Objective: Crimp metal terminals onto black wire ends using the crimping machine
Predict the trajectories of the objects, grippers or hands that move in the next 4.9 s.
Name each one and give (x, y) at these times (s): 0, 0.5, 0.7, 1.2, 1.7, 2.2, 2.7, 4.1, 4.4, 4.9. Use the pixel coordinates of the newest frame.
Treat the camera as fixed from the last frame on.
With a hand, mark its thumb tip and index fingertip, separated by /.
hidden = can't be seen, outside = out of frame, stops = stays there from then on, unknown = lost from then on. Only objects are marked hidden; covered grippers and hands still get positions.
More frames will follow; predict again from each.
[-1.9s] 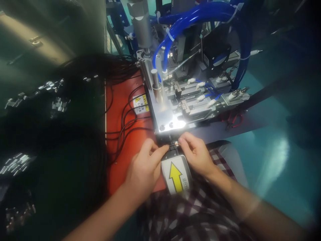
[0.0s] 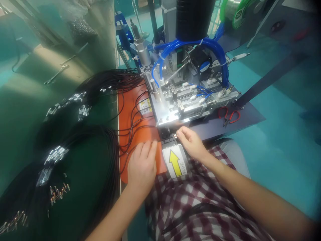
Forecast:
black cable with stripped wire ends: hidden hidden hidden hidden hidden hidden hidden (152, 205) (172, 189) (175, 188)
left hand: (149, 154)/(157, 142) (150, 153)/(157, 142) (150, 153)/(156, 142) (150, 153)/(156, 142) (150, 153)/(155, 142) (146, 138)/(152, 129) (140, 139)/(146, 123) (139, 138)/(146, 121) (139, 138)/(146, 123) (104, 148)/(106, 140)
right hand: (178, 132)/(183, 140) (178, 132)/(182, 140) (181, 133)/(186, 141) (189, 140)/(191, 147) (204, 154)/(205, 160) (202, 171)/(204, 177) (193, 188)/(198, 194) (158, 226)/(161, 231) (176, 193)/(179, 192) (184, 188)/(178, 188)

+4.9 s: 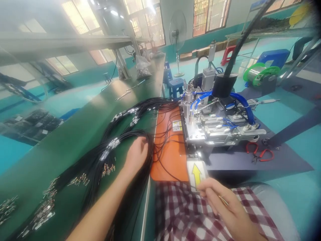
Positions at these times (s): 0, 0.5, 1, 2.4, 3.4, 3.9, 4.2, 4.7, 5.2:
black cable with stripped wire ends: (197, 189) (200, 183) (210, 172) (200, 160) (203, 169) (203, 167) (203, 167) (200, 162) (199, 161)
left hand: (149, 145)/(150, 140) (164, 155)/(164, 146) (206, 176)/(208, 183) (200, 159)/(198, 162) (204, 170)/(202, 172) (203, 167)/(201, 170) (203, 168)/(202, 171) (199, 162)/(198, 168) (200, 161)/(200, 166)
right hand: (205, 189)/(198, 192) (204, 179)/(205, 181) (220, 175)/(220, 176) (207, 160)/(206, 162) (207, 168)/(208, 170) (202, 164)/(205, 170) (205, 163)/(207, 167) (202, 163)/(202, 164) (202, 157)/(203, 165)

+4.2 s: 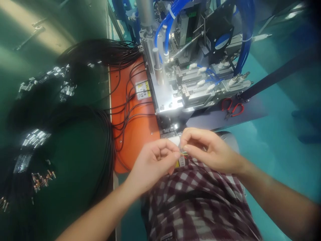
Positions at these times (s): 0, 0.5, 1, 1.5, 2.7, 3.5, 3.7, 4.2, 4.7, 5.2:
black cable with stripped wire ends: (181, 152) (176, 145) (175, 144) (174, 143) (174, 144) (176, 146) (175, 146) (174, 145) (175, 146) (176, 147)
left hand: (180, 152)/(179, 158) (175, 145)/(173, 153) (176, 144)/(176, 150) (175, 145)/(174, 151) (175, 144)/(172, 151) (179, 146)/(175, 154) (176, 146)/(173, 154) (174, 145)/(173, 152) (177, 147)/(174, 154) (177, 149)/(175, 155)
right hand: (183, 147)/(185, 152) (179, 146)/(178, 146) (179, 138)/(180, 147) (179, 136)/(183, 144) (172, 145)/(177, 150) (175, 142)/(180, 149) (176, 141)/(181, 149) (177, 146)/(177, 149) (177, 147)/(179, 152) (178, 149)/(180, 152)

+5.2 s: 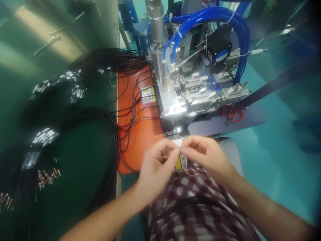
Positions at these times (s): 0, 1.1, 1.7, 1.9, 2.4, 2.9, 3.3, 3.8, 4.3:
black cable with stripped wire ends: (180, 149) (180, 149) (179, 148) (179, 148) (180, 148) (180, 150) (180, 150) (180, 148) (176, 130)
left hand: (181, 150)/(179, 156) (180, 151)/(179, 157) (182, 148)/(179, 155) (180, 147)/(178, 155) (181, 148)/(177, 156) (182, 149)/(179, 157) (180, 150)/(178, 157) (181, 148)/(178, 155) (168, 133)/(171, 134)
right hand: (181, 150)/(183, 154) (179, 150)/(183, 154) (181, 149)/(181, 151) (181, 149)/(182, 152) (183, 145)/(185, 154) (182, 147)/(184, 153) (184, 144)/(185, 154) (181, 143)/(185, 151) (182, 126)/(185, 133)

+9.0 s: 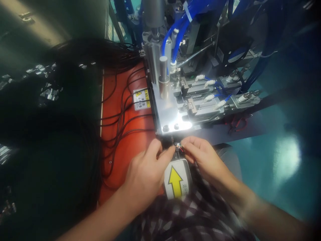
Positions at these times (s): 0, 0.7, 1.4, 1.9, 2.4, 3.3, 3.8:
right hand: (179, 141)/(189, 155) (183, 145)/(186, 150) stops

